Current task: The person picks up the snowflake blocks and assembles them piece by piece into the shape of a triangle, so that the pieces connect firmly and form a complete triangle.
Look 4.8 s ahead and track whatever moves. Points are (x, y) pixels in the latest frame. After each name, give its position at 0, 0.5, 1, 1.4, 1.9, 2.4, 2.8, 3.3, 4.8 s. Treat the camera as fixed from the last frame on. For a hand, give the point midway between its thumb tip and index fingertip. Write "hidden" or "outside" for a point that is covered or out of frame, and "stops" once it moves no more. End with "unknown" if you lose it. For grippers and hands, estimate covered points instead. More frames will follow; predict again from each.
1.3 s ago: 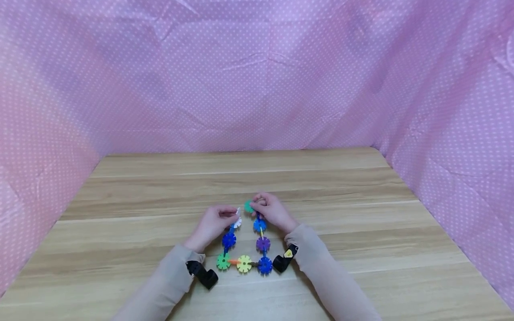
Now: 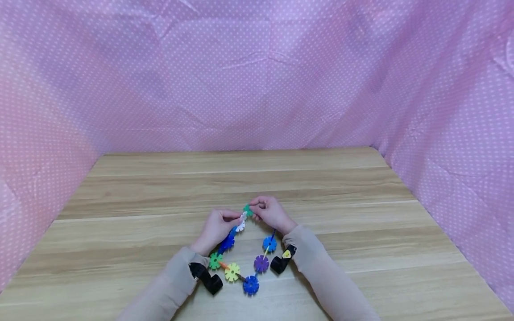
multicolored snowflake block assembly: (232, 271) (239, 260) (245, 257) (249, 256) (254, 257) (250, 257) (254, 258) (255, 258) (254, 247)
green snowflake block: (247, 210) (236, 200) (238, 199) (241, 201) (244, 204) (244, 202) (245, 203) (247, 206) (248, 198)
left hand: (241, 220) (230, 210) (231, 206) (235, 207) (239, 209) (237, 203) (240, 204) (243, 206) (239, 209)
right hand: (247, 209) (261, 202) (258, 214) (249, 212) (247, 212) (248, 214) (247, 214) (247, 214) (252, 208)

